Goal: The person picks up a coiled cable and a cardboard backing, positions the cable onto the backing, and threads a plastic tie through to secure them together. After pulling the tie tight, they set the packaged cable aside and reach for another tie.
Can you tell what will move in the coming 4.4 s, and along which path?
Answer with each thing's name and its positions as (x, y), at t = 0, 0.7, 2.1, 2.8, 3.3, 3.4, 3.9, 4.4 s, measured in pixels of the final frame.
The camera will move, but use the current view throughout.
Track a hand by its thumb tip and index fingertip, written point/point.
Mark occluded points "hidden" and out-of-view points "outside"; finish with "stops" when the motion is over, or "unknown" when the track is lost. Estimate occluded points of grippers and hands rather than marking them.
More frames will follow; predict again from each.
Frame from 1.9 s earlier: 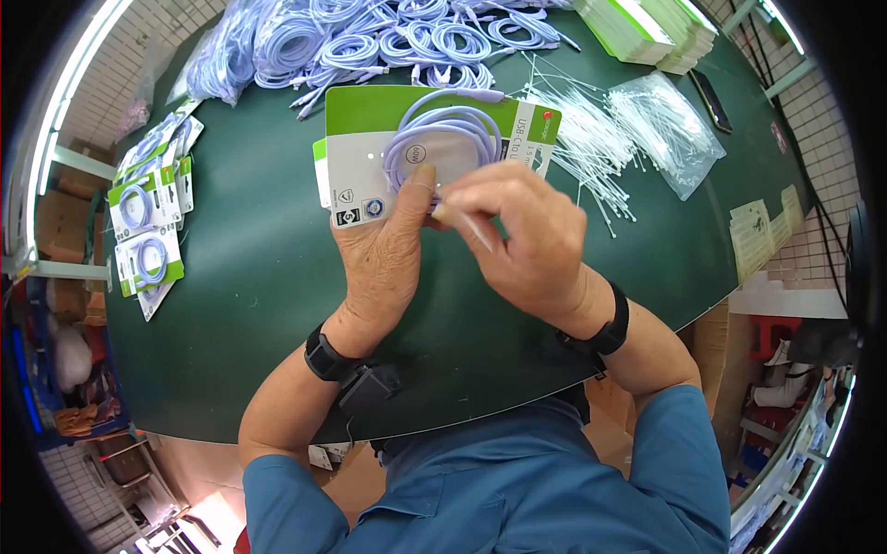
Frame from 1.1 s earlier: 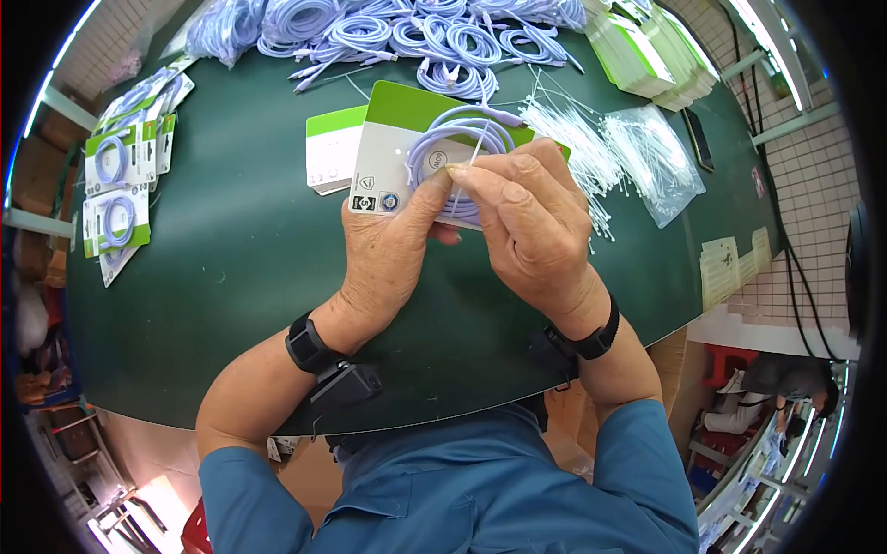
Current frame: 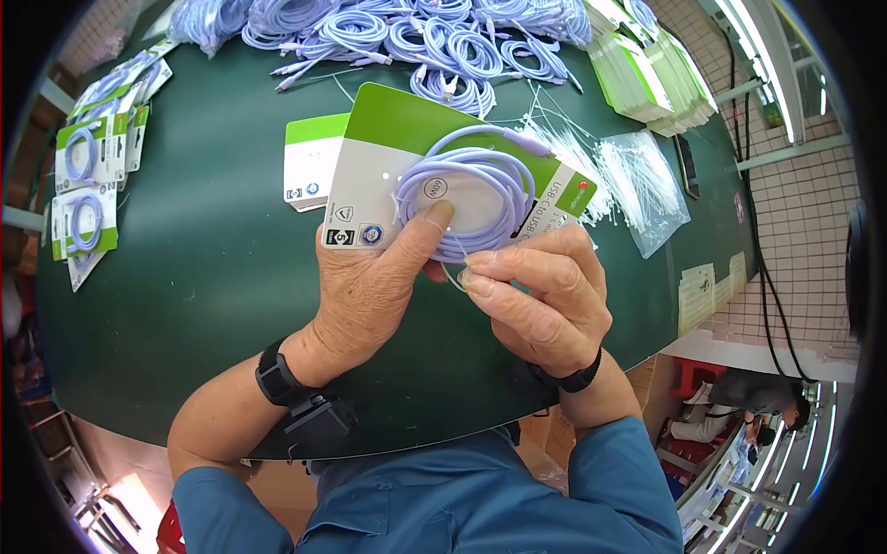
green and white cardboard backing: (455, 183) (455, 185) (461, 198) (494, 222) (495, 231) (498, 234) (492, 237) (483, 237)
coiled lavender cable: (464, 195) (466, 196) (467, 198) (486, 223) (497, 241) (500, 246) (500, 243) (486, 245)
white plastic zip tie: (457, 287) (464, 276) (452, 270) (462, 280) (463, 286) (467, 279) stops
left hand: (442, 208)/(433, 181) (446, 212)/(439, 187) (448, 219)/(446, 201) (472, 228)/(463, 187) (470, 250)/(465, 205) (474, 252)/(469, 209) (482, 254)/(476, 217) (476, 256)/(466, 219)
right hand: (470, 288)/(470, 279) (465, 260)/(480, 260) (476, 251)/(472, 243) (553, 230)/(515, 198) (507, 257)/(484, 228) (505, 255)/(482, 227) (459, 282)/(470, 203) (487, 222)/(475, 177)

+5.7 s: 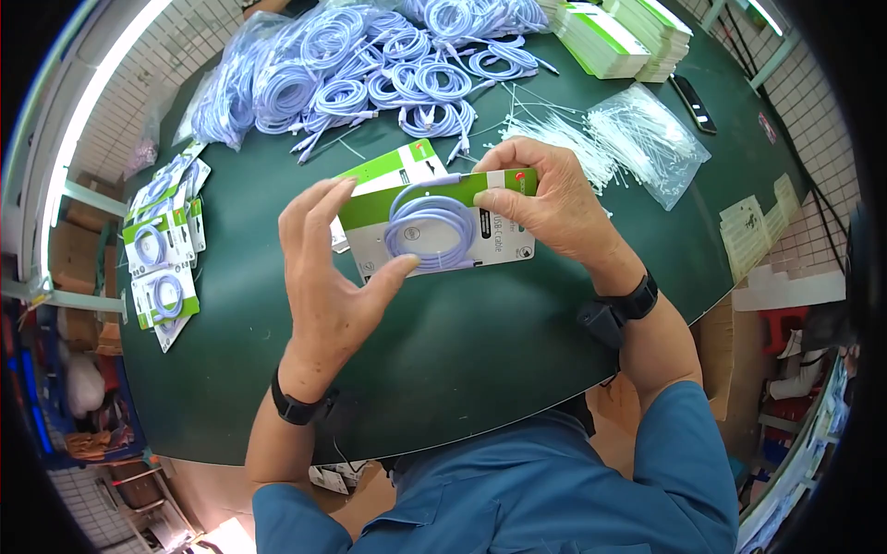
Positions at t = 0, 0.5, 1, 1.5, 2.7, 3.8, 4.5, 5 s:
green and white cardboard backing: (438, 224) (427, 246) (426, 242) (425, 243) (438, 256) (476, 276) (476, 276) (466, 278)
coiled lavender cable: (430, 230) (422, 253) (424, 249) (426, 250) (432, 263) (469, 286) stops
white plastic zip tie: (435, 259) (427, 271) (429, 263) (426, 262) (422, 232) (464, 249) (469, 247) (456, 257)
white plastic zip tie: hidden hidden hidden hidden hidden (503, 177) (482, 192) (465, 213)
left hand: (398, 243)/(349, 182) (409, 253)/(414, 203) (400, 254)/(409, 228) (402, 248)/(404, 237) (409, 263)/(410, 255) (440, 286)/(446, 280) (435, 279)/(444, 271) (438, 289)/(441, 281)
right hand: (478, 201)/(481, 179) (457, 241)/(457, 213) (459, 230)/(463, 220) (460, 237)/(465, 227) (500, 182)/(507, 179) (523, 139)/(527, 141) (476, 190)/(475, 191) (454, 210)/(460, 210)

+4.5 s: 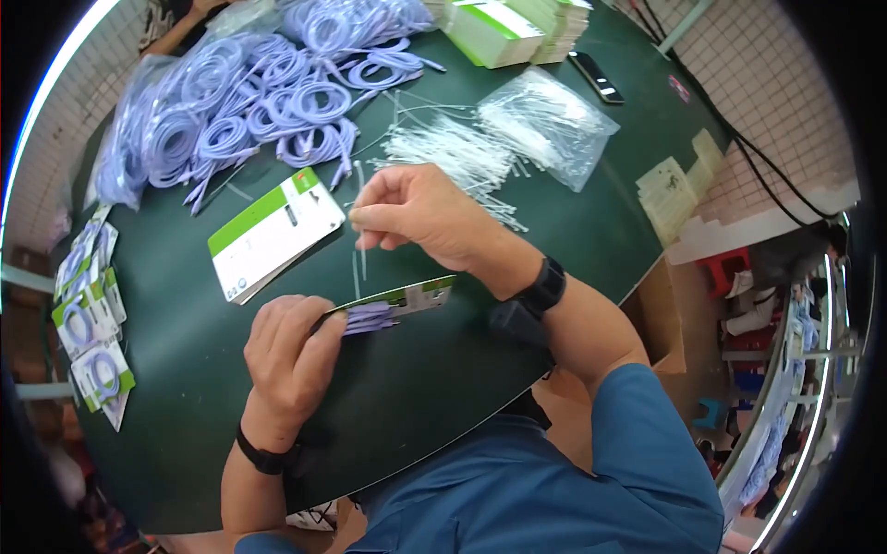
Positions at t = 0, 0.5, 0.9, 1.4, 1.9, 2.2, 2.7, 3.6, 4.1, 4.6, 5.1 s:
green and white cardboard backing: (369, 310) (358, 315) (359, 314) (362, 314) (360, 314) (359, 315) (360, 315) (369, 318) (356, 327) (350, 329) (352, 340)
coiled lavender cable: (364, 319) (360, 324) (361, 324) (361, 323) (362, 323) (361, 324) (362, 325) (370, 329) (354, 336) stops
white plastic zip tie: (356, 281) (344, 295) (348, 299) (351, 299) (352, 299) hidden hidden hidden (359, 352) (357, 352) hidden
white plastic zip tie: (362, 219) (349, 244) (347, 249) (342, 259) (344, 280) (346, 294) (362, 325) (368, 325) (341, 292) (328, 298) hidden
left hand: (330, 321)/(332, 313) (335, 330)/(332, 325) (341, 333)/(337, 322) (341, 331)/(336, 323) (340, 333)/(335, 325) (341, 333)/(337, 324) (339, 334)/(336, 323) (342, 332)/(339, 331) (330, 331)/(328, 321) (325, 325)/(321, 308) (319, 320)/(315, 309)
right hand: (353, 219)/(354, 218) (336, 244)/(344, 241) (338, 249)/(344, 247) (334, 260)/(343, 261) unknown

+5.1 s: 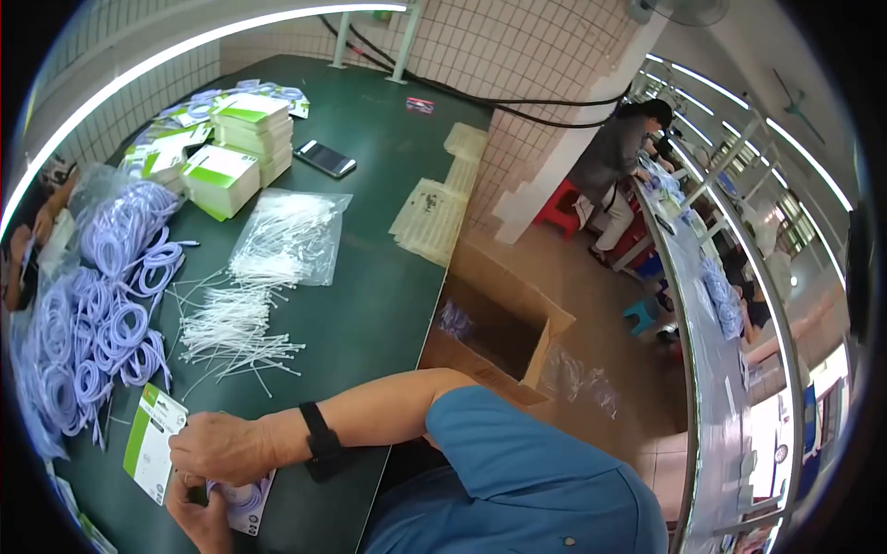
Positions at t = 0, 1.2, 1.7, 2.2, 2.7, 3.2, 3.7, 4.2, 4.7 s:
green and white cardboard backing: (241, 493) (237, 489) (238, 491) (241, 491) (241, 495) (237, 495) (222, 495) (219, 497) (212, 499)
coiled lavender cable: (238, 489) (231, 491) (236, 493) (240, 494) (240, 496) (236, 496) (221, 497) (219, 500) (213, 501)
white plastic zip tie: hidden (251, 501) (256, 501) (259, 503) (257, 503) (254, 506) (239, 509) (236, 511) (231, 515)
white plastic zip tie: hidden (178, 457) (187, 455) (187, 460) (192, 465) (188, 461) (213, 493) (203, 490) (199, 489)
left hand: (212, 490)/(204, 484) (216, 487)/(208, 479) (217, 490)/(211, 482) (221, 492)/(214, 486) (221, 493)/(215, 485) (215, 490)/(211, 481) (205, 497)/(199, 479) (204, 505)/(196, 482) (198, 506)/(192, 483)
right hand: (205, 476)/(197, 463) (219, 479)/(187, 465) (207, 469)/(198, 463) (202, 468)/(199, 463) (195, 466)/(194, 461) (193, 466)/(183, 467) (224, 494)/(206, 498) (226, 497)/(211, 506) (213, 490)/(205, 501)

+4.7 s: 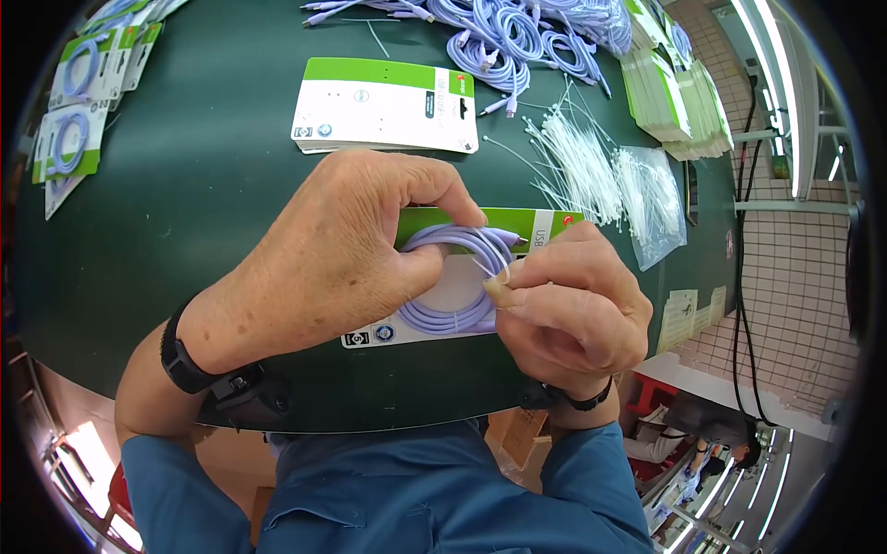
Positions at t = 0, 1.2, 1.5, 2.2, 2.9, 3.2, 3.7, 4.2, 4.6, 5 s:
green and white cardboard backing: (460, 277) (456, 281) (453, 279) (449, 281) (449, 282) (448, 292) (470, 278) (480, 281) (481, 284) (479, 304)
coiled lavender cable: (455, 278) (452, 283) (448, 280) (445, 282) (445, 285) (444, 292) (454, 279) (462, 282) (461, 284) (465, 304)
white plastic zip tie: (500, 266) (500, 275) (498, 264) (491, 250) (488, 251) (472, 256) (471, 246) (476, 243) (475, 248) (473, 271)
left hand: (419, 248)/(454, 223) (418, 252)/(457, 228) (416, 248)/(450, 227) (419, 251)/(453, 227) (420, 254)/(453, 230) (431, 259)/(464, 237) (428, 239)/(461, 221) (423, 241)/(465, 220) (422, 246)/(465, 228) (445, 275)/(502, 253)
right hand: (495, 283)/(515, 301) (495, 289)/(552, 312) (487, 284)/(536, 301) (481, 269)/(527, 286) (477, 264)/(520, 287) (472, 277)/(494, 293) (587, 185)/(596, 183) (499, 261)/(468, 212) (473, 269)/(463, 231) (477, 236)/(491, 219)

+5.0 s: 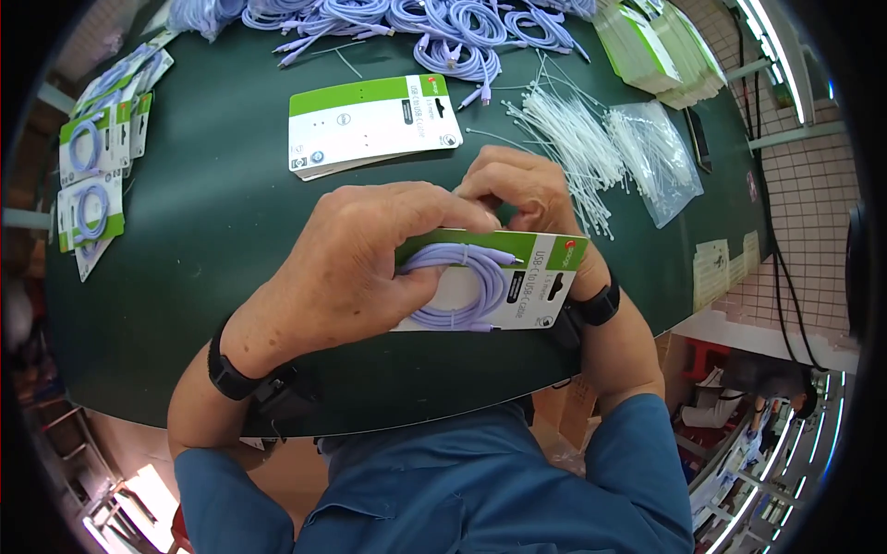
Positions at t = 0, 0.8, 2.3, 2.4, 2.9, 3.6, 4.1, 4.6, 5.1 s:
green and white cardboard backing: (468, 284) (474, 279) (461, 158) (459, 164) (447, 186) (432, 201) (437, 211) (464, 188) (463, 194)
coiled lavender cable: (455, 285) (464, 282) (452, 182) (454, 191) (441, 219) (432, 239) (441, 249) (449, 218) (448, 222)
white plastic zip tie: (452, 319) (467, 237) (495, 193) hidden hidden hidden hidden (487, 234) (488, 238)
white plastic zip tie: (463, 255) (455, 225) (410, 171) hidden hidden hidden hidden hidden hidden
left hand: (434, 262)/(479, 232) (450, 290)/(459, 266) (431, 162)/(408, 101) (421, 167)/(424, 100) (430, 191)/(448, 157) (428, 211)/(445, 196) (436, 236)/(470, 230) (423, 190)/(441, 159) (427, 189)/(422, 173)
right hand: (465, 222)/(474, 204) (480, 193)/(476, 192) (475, 175)/(453, 152) (472, 184)/(451, 158) (453, 246)/(435, 193) (450, 239)/(422, 215) (477, 193)/(435, 214) (511, 162)/(454, 178) (495, 167)/(444, 155)

